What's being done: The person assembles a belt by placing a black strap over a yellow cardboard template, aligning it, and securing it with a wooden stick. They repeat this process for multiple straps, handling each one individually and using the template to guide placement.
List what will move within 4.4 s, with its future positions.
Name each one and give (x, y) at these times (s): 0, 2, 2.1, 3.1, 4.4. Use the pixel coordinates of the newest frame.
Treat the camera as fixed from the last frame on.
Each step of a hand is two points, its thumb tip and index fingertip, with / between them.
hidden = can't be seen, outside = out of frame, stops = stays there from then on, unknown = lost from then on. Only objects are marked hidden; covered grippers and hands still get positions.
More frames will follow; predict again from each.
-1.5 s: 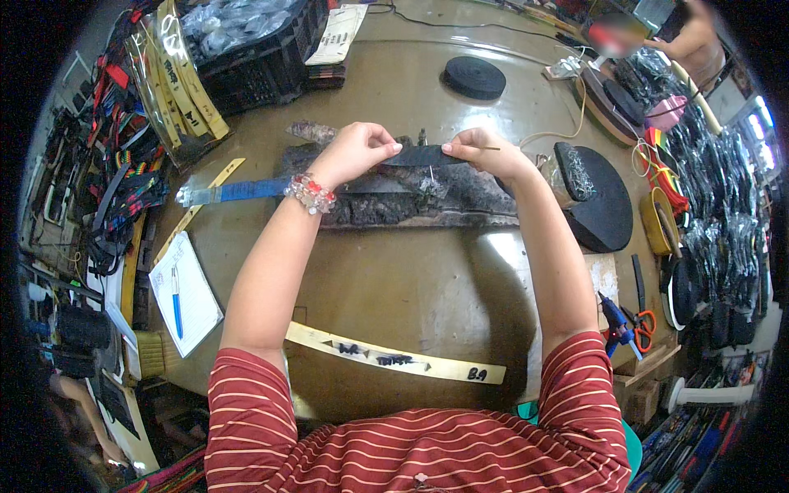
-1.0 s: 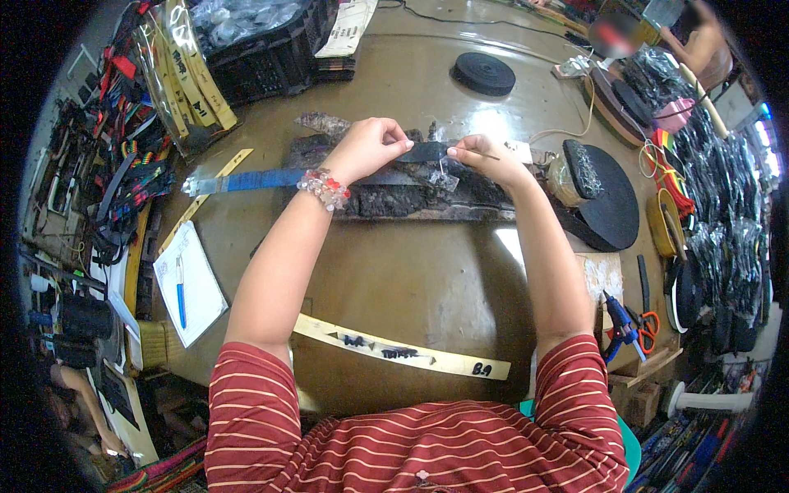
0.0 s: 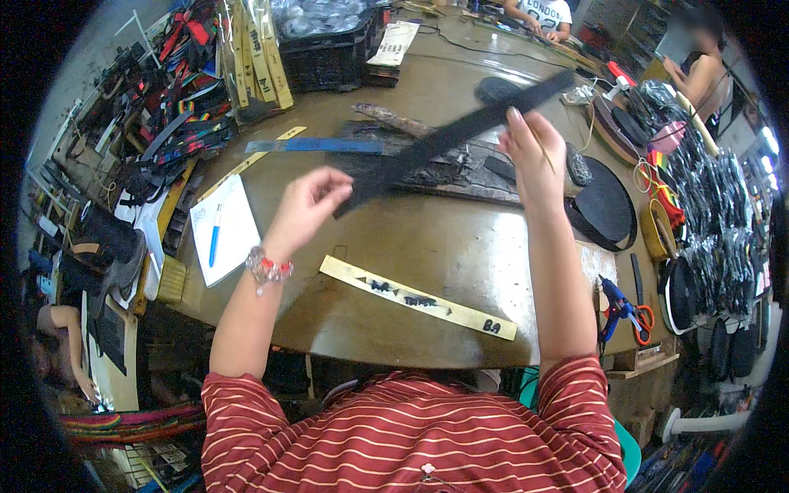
short cut black strap: (450, 137) (354, 133) stops
thin wooden stick: (542, 150) (501, 243) stops
left hand: (344, 193)/(345, 186) outside (450, 434)/(494, 421) (378, 419)/(408, 400) (350, 342)/(342, 335)
right hand: (511, 113)/(507, 127) (510, 240)/(512, 232) (525, 234)/(529, 224) (481, 377)/(467, 359) (535, 350)/(537, 341)

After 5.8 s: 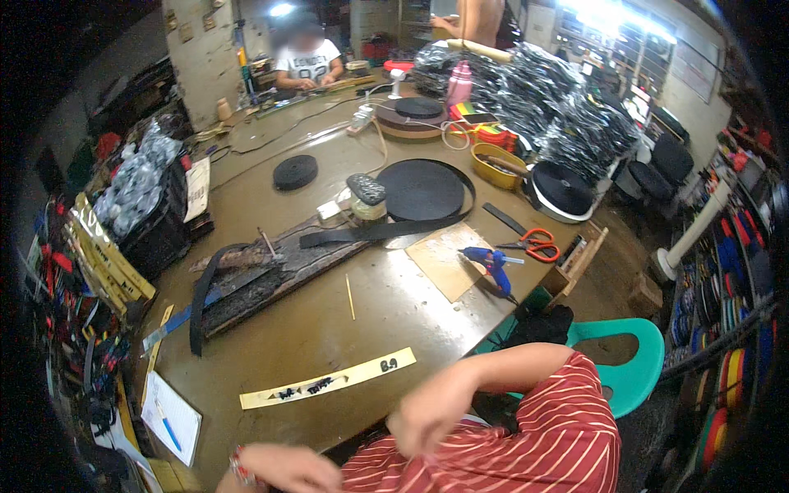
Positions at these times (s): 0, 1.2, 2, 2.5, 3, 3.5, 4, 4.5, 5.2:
left hand: outside/(317, 482) (290, 477)/(288, 468) outside/(340, 492) outside/(327, 486) outside (241, 408)/(266, 397) unknown
right hand: (432, 456)/(421, 438) (430, 395)/(420, 386) (451, 440)/(438, 428) (439, 436)/(433, 419) (470, 455)/(457, 439) (417, 395)/(391, 380) outside (551, 488)/outside (527, 369)/(439, 343)

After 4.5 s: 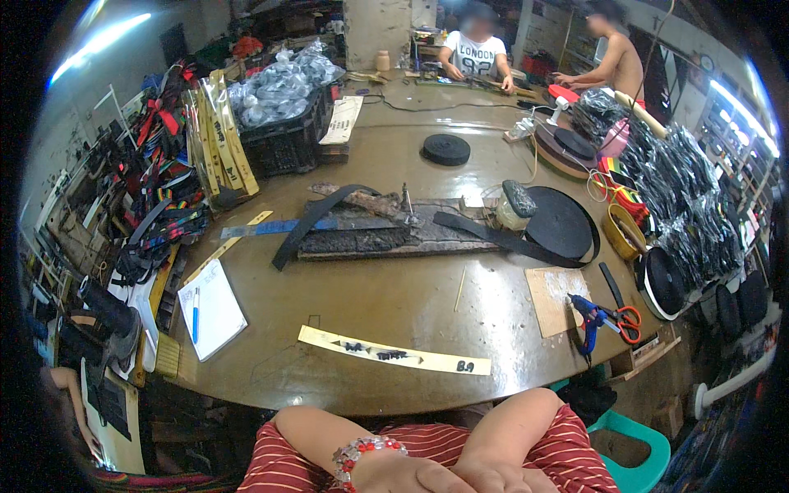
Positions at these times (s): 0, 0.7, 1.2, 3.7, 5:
left hand: outside outside (314, 402)/(350, 280) outside unknown
right hand: outside (627, 414)/(584, 366) (420, 467)/(419, 373) (715, 343)/(709, 338) unknown

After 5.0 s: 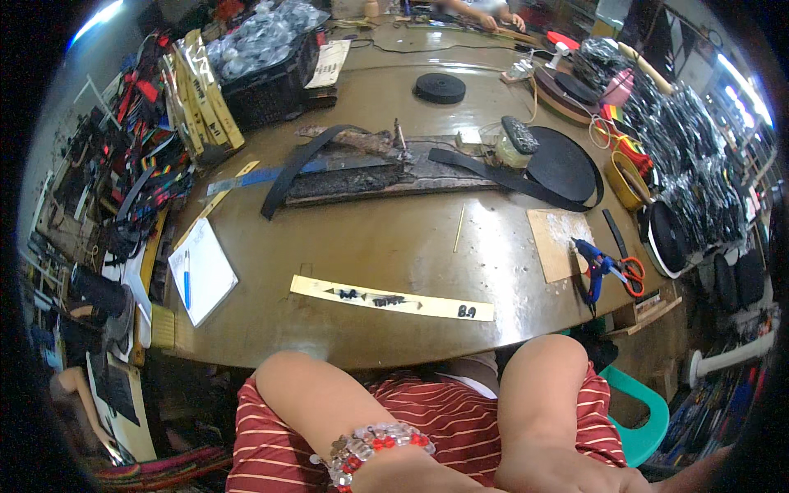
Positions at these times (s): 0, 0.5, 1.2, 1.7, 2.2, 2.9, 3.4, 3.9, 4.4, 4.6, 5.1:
thin wooden stick: (459, 228) (459, 228) (459, 228) (450, 228) (481, 170) (418, 222) (389, 231) (433, 308) (409, 230) (410, 238) (427, 230)
yellow cardboard template marked B.A: (390, 302) (390, 302) (390, 302) (390, 302) (390, 302) (390, 302) (390, 302) (354, 301) (329, 252) (323, 255) (333, 249)
long black strap with roll: (507, 179) (507, 179) (507, 179) (507, 179) (517, 182) (477, 214) (444, 229) (393, 246) (481, 225) (475, 228) (488, 227)

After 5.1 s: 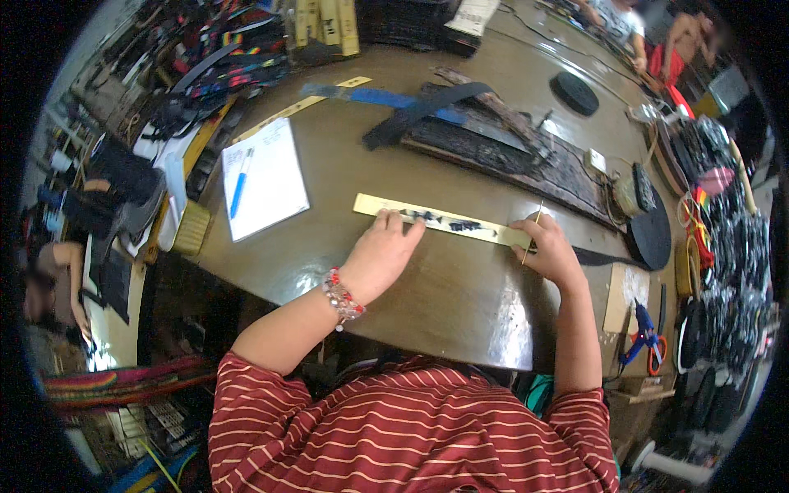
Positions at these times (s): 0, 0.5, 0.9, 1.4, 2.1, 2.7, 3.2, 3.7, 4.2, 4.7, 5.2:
thin wooden stick: (531, 233) (503, 221) (436, 192) (407, 198) (422, 197) (435, 197) (528, 234) (594, 265) (635, 286) (627, 292) (590, 217)
yellow cardboard template marked B.A: (462, 226) (458, 225) (446, 223) (480, 230) (483, 231) (434, 224) (395, 215) (491, 234) (467, 231) (464, 229) (457, 227)
left hand: (397, 244)/(409, 220) (394, 247)/(409, 219) (401, 247)/(409, 219) (400, 248)/(411, 221) (394, 249)/(408, 223) (391, 252)/(408, 224) (394, 255)/(406, 231) (383, 250)/(400, 227) (379, 244)/(401, 218) (382, 243)/(404, 219) (391, 248)/(408, 222)
right hand: (520, 251)/(515, 228) (488, 206)/(469, 215) (425, 204)/(420, 193) (410, 212)/(408, 205) (409, 209)/(408, 205) (427, 211)/(425, 204) (415, 228)/(402, 216) (429, 220)/(424, 206) (629, 283)/(631, 282) (625, 288)/(629, 287) (572, 222)/(573, 219)

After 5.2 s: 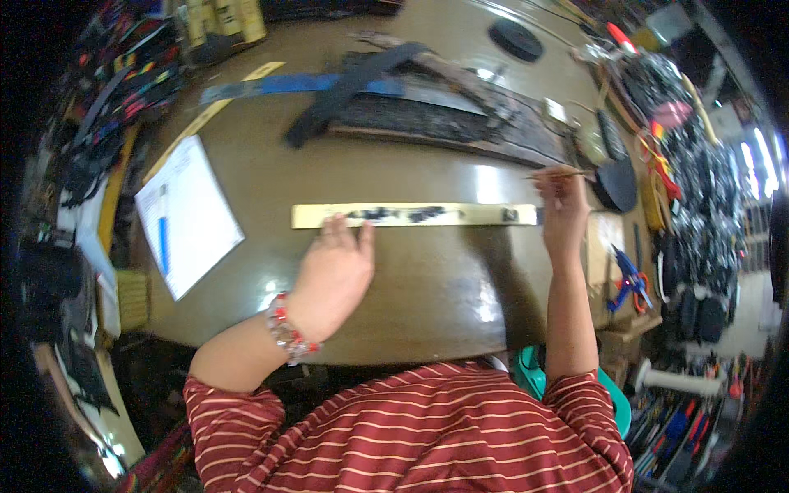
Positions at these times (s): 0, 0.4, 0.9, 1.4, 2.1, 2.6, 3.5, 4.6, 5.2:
thin wooden stick: (561, 175) (374, 203) (399, 202) (422, 201) (414, 188) (413, 199) (478, 173) (453, 187) (454, 181)
yellow cardboard template marked B.A: (417, 214) (382, 217) (447, 214) (399, 216) (405, 217) (399, 216) (421, 212) (418, 204) (419, 206)
left hand: (347, 257)/(359, 220) (356, 256)/(361, 223) (355, 257)/(361, 226) (363, 250)/(384, 217) (361, 251)/(379, 219) (360, 252)/(377, 218) (389, 232)/(407, 210) (396, 221)/(436, 201) (400, 223)/(436, 206)
right hand: (543, 184)/(543, 181) (370, 214)/(365, 207) (372, 212)/(365, 205) (411, 213)/(415, 209) (410, 203)/(411, 197) (402, 213)/(409, 206) (463, 195)/(467, 186) (453, 195)/(457, 190) (454, 200)/(455, 194)

